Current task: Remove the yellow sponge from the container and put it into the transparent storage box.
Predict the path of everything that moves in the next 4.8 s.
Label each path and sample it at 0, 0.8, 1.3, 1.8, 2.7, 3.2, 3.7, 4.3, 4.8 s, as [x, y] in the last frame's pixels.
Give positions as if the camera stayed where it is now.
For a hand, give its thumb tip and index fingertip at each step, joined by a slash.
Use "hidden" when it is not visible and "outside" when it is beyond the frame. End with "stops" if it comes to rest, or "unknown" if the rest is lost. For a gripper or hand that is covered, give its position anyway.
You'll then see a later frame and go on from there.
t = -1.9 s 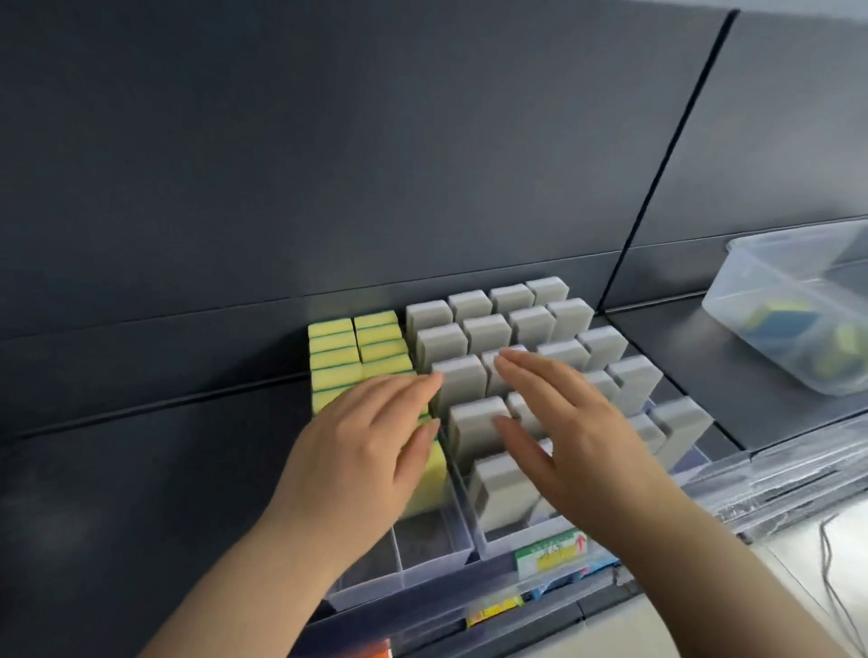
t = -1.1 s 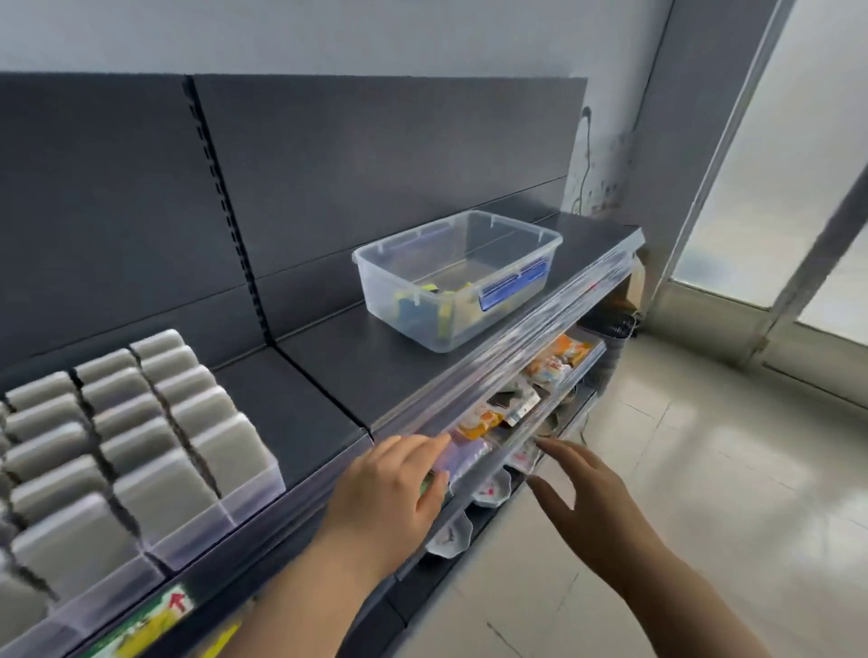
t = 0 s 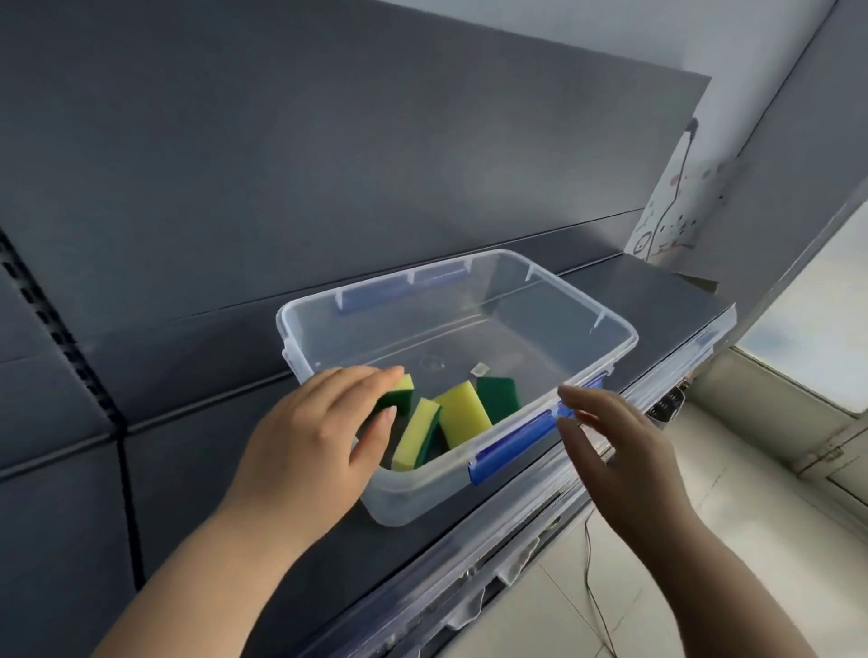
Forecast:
yellow sponge with green pad: [462, 412] [459, 418] [520, 325] [545, 307] [515, 271] hidden hidden hidden hidden
yellow sponge with green pad: [396, 393] [396, 393] [390, 395] [405, 355] [432, 350] hidden hidden hidden hidden
left hand: [387, 411]/[396, 373] [402, 375]/[376, 351] [390, 365]/[387, 347] [421, 360]/[421, 332] [475, 354]/[463, 288] unknown
right hand: [556, 429]/[551, 389] [450, 414]/[434, 394] [506, 321]/[497, 301] [530, 309]/[531, 284] [491, 289]/[498, 259] unknown

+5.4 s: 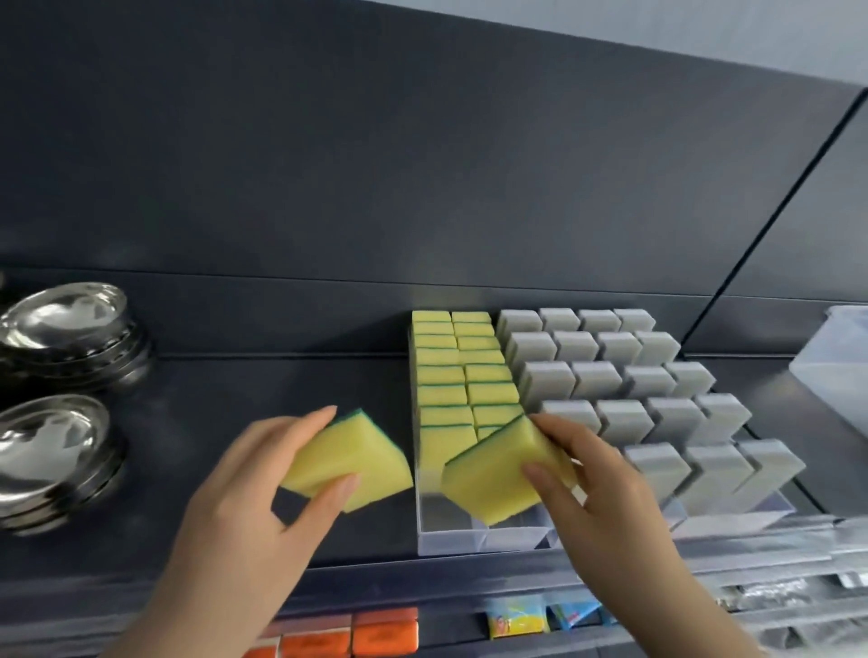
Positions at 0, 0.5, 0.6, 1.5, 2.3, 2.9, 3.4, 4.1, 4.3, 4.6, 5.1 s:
yellow sponge with green pad: [505, 471] [451, 476] [448, 475] [463, 470] stops
yellow sponge with green pad: [349, 463] [314, 491] [311, 492] [454, 482] [463, 508] [457, 513] stops
left hand: [360, 481]/[343, 409] [316, 514]/[304, 434] [310, 515]/[299, 436] [474, 504]/[466, 446] [466, 515]/[464, 479] [471, 468]/[481, 439] outside outside outside outside outside
right hand: [525, 464]/[523, 418] [450, 464]/[437, 423] [444, 463]/[432, 423] [501, 485]/[480, 441] [499, 525]/[479, 487] [519, 465]/[510, 426] outside outside outside outside outside

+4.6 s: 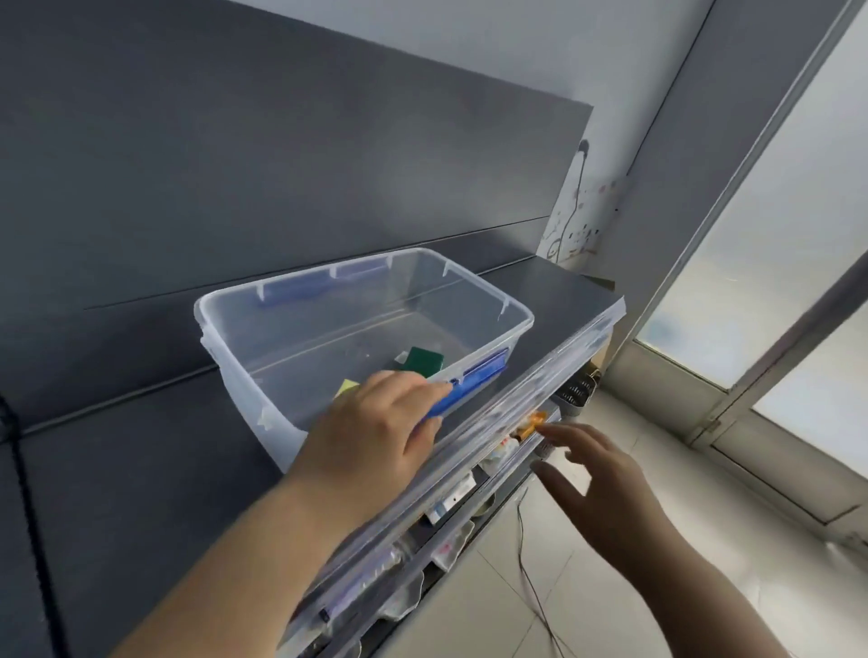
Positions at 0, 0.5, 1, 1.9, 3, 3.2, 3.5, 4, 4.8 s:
yellow sponge with green pad: [347, 389] [347, 389] [341, 416] [427, 269] [272, 367] outside hidden hidden hidden
yellow sponge with green pad: [422, 362] [422, 362] [422, 370] [441, 268] [365, 287] [232, 446] hidden hidden hidden
left hand: [431, 427]/[441, 393] [364, 367]/[376, 339] [364, 394]/[354, 367] [439, 276]/[414, 231] [290, 390]/[233, 341] outside unknown
right hand: [529, 473]/[526, 430] [479, 313]/[467, 296] [441, 373]/[399, 355] [443, 272]/[422, 252] [371, 308]/[380, 269] [248, 461]/[267, 418] unknown

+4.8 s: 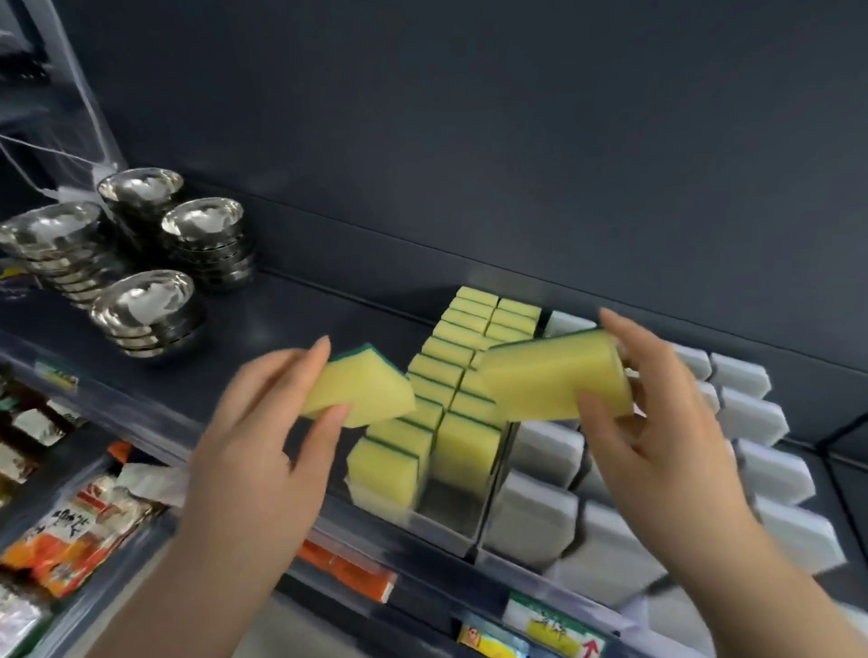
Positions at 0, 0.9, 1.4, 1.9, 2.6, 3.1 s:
yellow sponge with green pad: [359, 388] [355, 344] [322, 341] [329, 350] [447, 489] [446, 487]
yellow sponge with green pad: [555, 376] [454, 423] [442, 448] [437, 469] [455, 430] [455, 430]
left hand: [341, 408]/[327, 338] [335, 349]/[342, 294] [299, 349]/[306, 294] [309, 357]/[312, 300] [441, 494]/[462, 450] [437, 495]/[435, 458]
right hand: [574, 399]/[590, 316] [498, 452]/[495, 383] [486, 453]/[458, 380] [462, 458]/[445, 404] [476, 506]/[469, 458] [480, 502]/[478, 467]

